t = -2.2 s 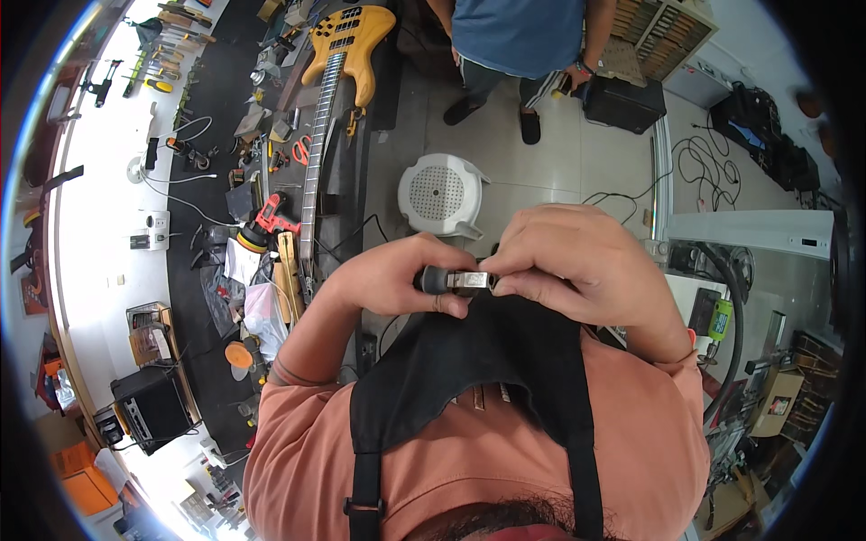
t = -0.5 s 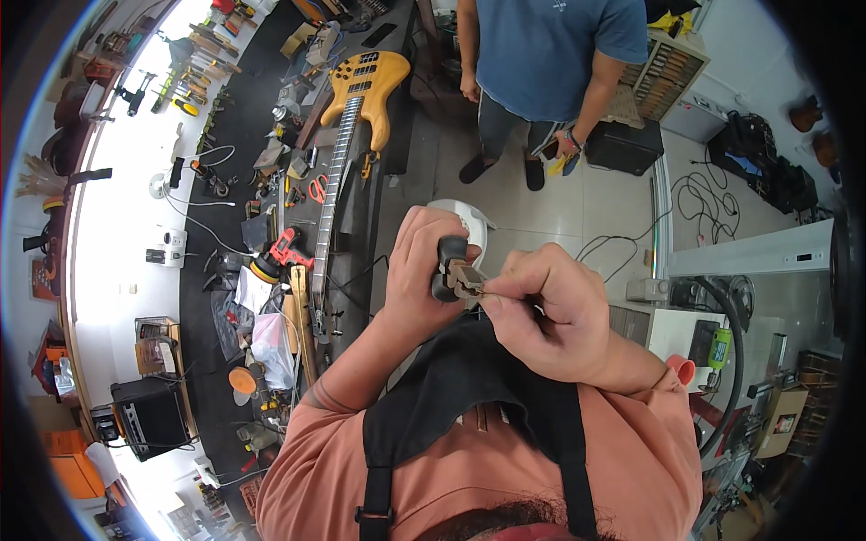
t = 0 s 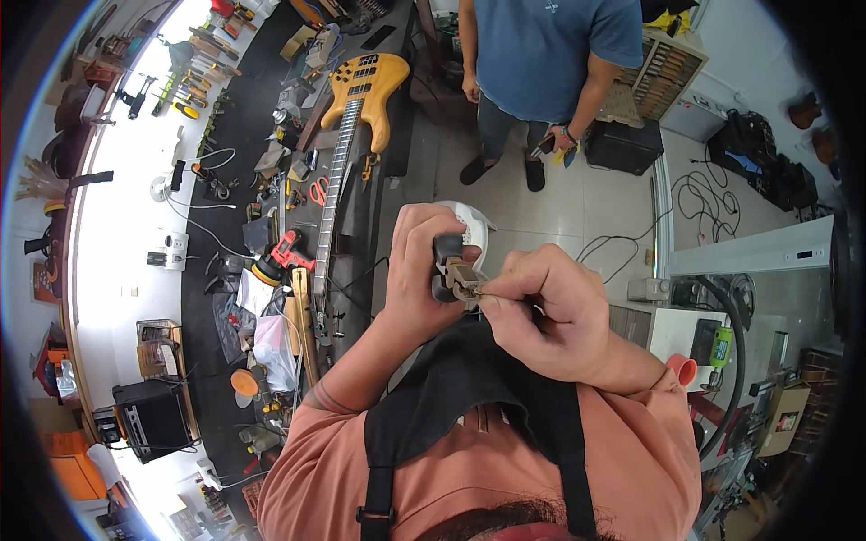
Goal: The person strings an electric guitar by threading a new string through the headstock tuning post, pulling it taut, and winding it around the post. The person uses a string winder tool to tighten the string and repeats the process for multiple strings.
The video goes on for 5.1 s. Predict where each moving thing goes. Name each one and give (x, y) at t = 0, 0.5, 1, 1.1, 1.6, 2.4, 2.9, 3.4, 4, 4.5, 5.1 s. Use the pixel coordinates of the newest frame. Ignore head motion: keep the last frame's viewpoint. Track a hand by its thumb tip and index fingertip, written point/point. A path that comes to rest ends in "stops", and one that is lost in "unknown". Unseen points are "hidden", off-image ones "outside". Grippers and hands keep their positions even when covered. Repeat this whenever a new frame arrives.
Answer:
pliers with dark handles: (455, 270) (450, 269) (455, 274) (458, 276) (459, 304) (466, 284) (465, 279) (467, 275) (470, 268) (469, 257) (438, 258)
thin metal wire: (483, 293) (479, 291) (490, 271) (484, 271) (505, 272) (498, 273) (498, 270) (502, 266) (510, 251) (505, 252) (483, 273)
left hand: (474, 254)/(461, 223) (471, 256)/(460, 227) (487, 298)/(498, 256) (489, 303)/(499, 258) (465, 336)/(465, 296) (486, 313)/(491, 278) (480, 301)/(484, 269) (478, 294)/(483, 262) (492, 293)/(487, 265) (488, 261)/(472, 242) (472, 270)/(456, 255)
right hand: (486, 307)/(496, 292) (482, 305)/(493, 289) (505, 275)/(509, 264) (502, 273)/(505, 263) (522, 270)/(522, 260) (510, 277)/(515, 267) (511, 274)/(517, 266) (518, 267)/(522, 262) (525, 257)/(526, 253) (514, 273)/(518, 262) (508, 278)/(500, 267)

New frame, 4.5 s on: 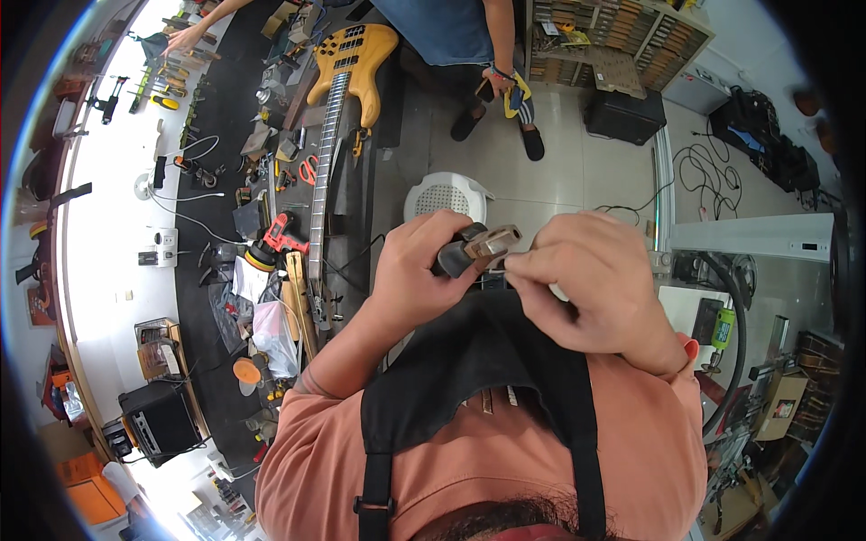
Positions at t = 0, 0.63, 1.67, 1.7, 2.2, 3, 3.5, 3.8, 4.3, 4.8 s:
pliers with dark handles: (472, 249) (438, 250) (264, 303) (264, 303) (264, 303) (264, 303) (264, 303) (264, 303) (264, 303) hidden
thin metal wire: (514, 253) (489, 275) (309, 305) (307, 307) (274, 306) (272, 304) (252, 328) (254, 341) (212, 277) (198, 213)
yellow wooden bass guitar: (334, 101) (334, 101) (334, 101) (334, 101) (334, 101) (334, 101) (334, 101) (281, 186) (311, 126) (307, 90)
left hand: (492, 253)/(475, 233) (475, 263)/(457, 245) (284, 314)/(264, 307) (296, 320)/(275, 311) (278, 321)/(264, 321) (266, 323)/(252, 327) (254, 337)/(241, 343) (254, 344)/(244, 350) (222, 292)/(208, 299) (198, 223)/(183, 226)
right hand: (524, 274)/(530, 267) (516, 278)/(509, 270) (296, 282)/(301, 281) (293, 282)/(298, 281) (273, 279)/(277, 280) (285, 281)/(288, 286) (332, 283)/(335, 278) (330, 285)/(323, 278) (299, 227)/(292, 222) (286, 155)/(263, 170)

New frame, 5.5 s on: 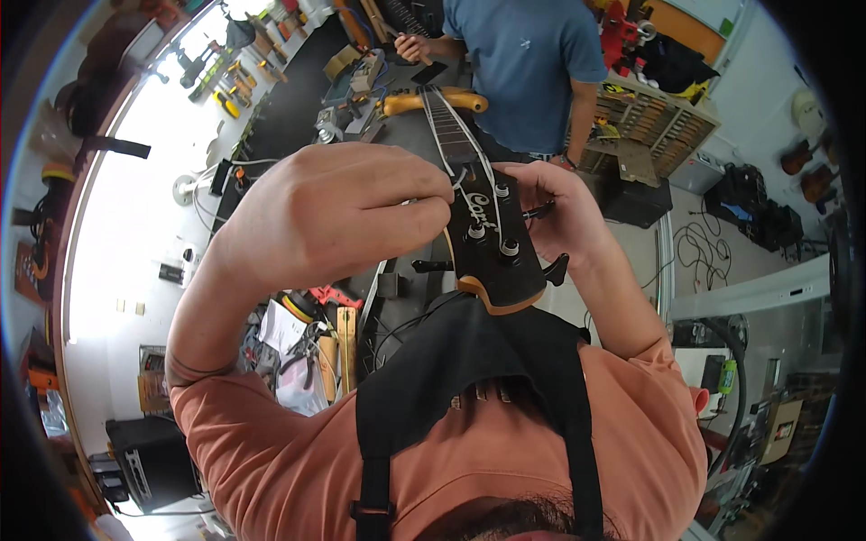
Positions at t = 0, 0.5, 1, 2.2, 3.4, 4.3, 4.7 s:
thin metal wire: (457, 181) (484, 178) (496, 183) (470, 185) hidden hidden hidden
yellow wooden bass guitar: (444, 122) (444, 121) (443, 124) (448, 126) (461, 150) (488, 206) (473, 218)
left hand: (410, 230)/(424, 210) (441, 190)/(457, 185) (464, 199)/(462, 200) (449, 182)/(426, 186) (340, 266)/(322, 274) (362, 287)/(348, 274) (352, 287)/(338, 285)
right hand: (517, 169)/(481, 173) (525, 168)/(501, 180) (522, 171)/(505, 188) (516, 179)/(495, 190) (447, 198)/(408, 212) (449, 205)/(413, 216) (437, 209)/(400, 221)

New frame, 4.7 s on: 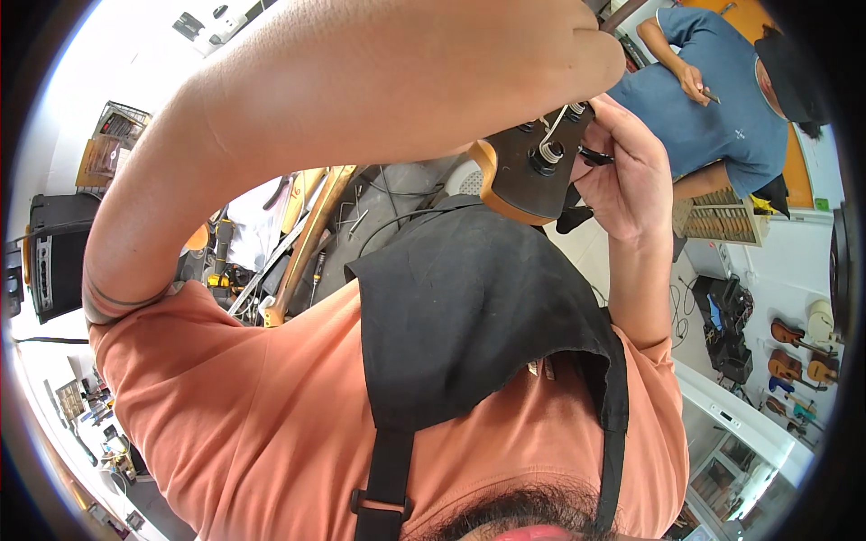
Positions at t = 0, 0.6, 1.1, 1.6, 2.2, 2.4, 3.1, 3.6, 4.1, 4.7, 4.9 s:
yellow wooden bass guitar: (545, 135) (523, 154) (517, 147) (522, 116) (544, 108) (521, 106) (559, 102) (561, 103) (560, 78) (529, 73) (499, 169)
left hand: (526, 90)/(517, 73) (519, 84)/(503, 74) (506, 91)/(497, 76) (492, 71)/(496, 39) (557, 19)/(556, 7) (582, 7)/outside (518, 86)/(526, 54) (523, 87)/(533, 67) (520, 60)/(503, 51) (462, 69)/(429, 74) (450, 84)/(440, 68)
right hand: (612, 100)/(568, 78) (602, 93)/(555, 73) (598, 90)/(555, 78) (589, 89)/(546, 81) (591, 91)/(551, 76) (587, 92)/(544, 75) (605, 92)/(557, 73) (605, 93)/(561, 74) (595, 95)/(553, 79) (570, 92)/(522, 78) (542, 89)/(498, 79)

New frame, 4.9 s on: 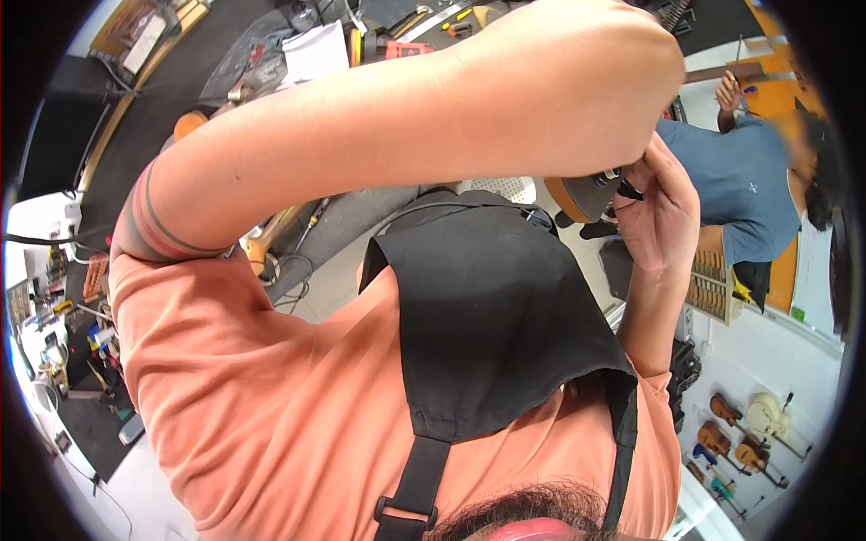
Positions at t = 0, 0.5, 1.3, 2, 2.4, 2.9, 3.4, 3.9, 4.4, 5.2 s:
yellow wooden bass guitar: (591, 189) (534, 141) (457, 91) (447, 93) (447, 89) (450, 79) (519, 94) (612, 129) (724, 108) (762, 154)
left hand: (640, 114)/(627, 90) (516, 83)/(511, 69) (426, 149)/(413, 140) (413, 145)/(398, 137) (409, 141)/(400, 141) (407, 130)/(400, 136) (409, 120)/(400, 124) (598, 77)/(582, 73) (740, 117)/(752, 113) (774, 179)/(792, 179)
right hand: (660, 143)/(627, 113) (580, 103)/(540, 84) (466, 126)/(453, 124) (458, 128)/(443, 132) (459, 129)/(448, 133) (476, 141)/(465, 148) (494, 130)/(484, 133) (634, 121)/(600, 105) (732, 155)/(700, 121) (757, 199)/(742, 174)

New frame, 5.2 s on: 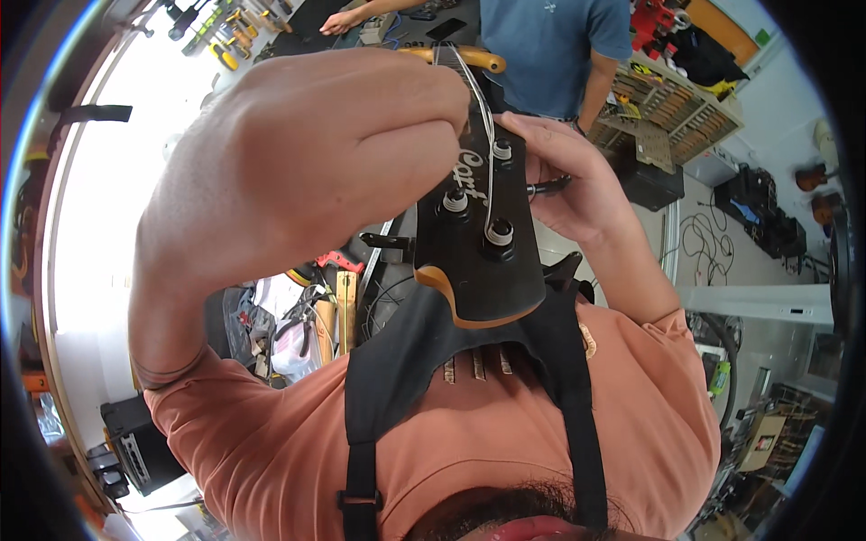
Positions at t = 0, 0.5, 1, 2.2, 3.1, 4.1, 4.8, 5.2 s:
thin metal wire: hidden hidden (498, 113) (485, 58) (490, 86) (510, 102) (534, 123) (528, 133)
yellow wooden bass guitar: (467, 81) (484, 81) (493, 80) (508, 136) (467, 41) (498, 57) (529, 78) (535, 81)
left hand: (402, 188)/(414, 144) (428, 171)/(449, 137) (474, 110)/(473, 100) (487, 87)/(489, 69) (515, 89)/(489, 73) (444, 143)/(467, 120) (458, 157)/(524, 128) (478, 159)/(525, 135)
right hand: (520, 119)/(479, 130) (527, 118)/(488, 133) (532, 117)/(489, 127) (556, 108)/(500, 117) (560, 118)/(503, 130) (561, 112)/(508, 125) (563, 126)/(519, 148) (566, 131)/(523, 153)

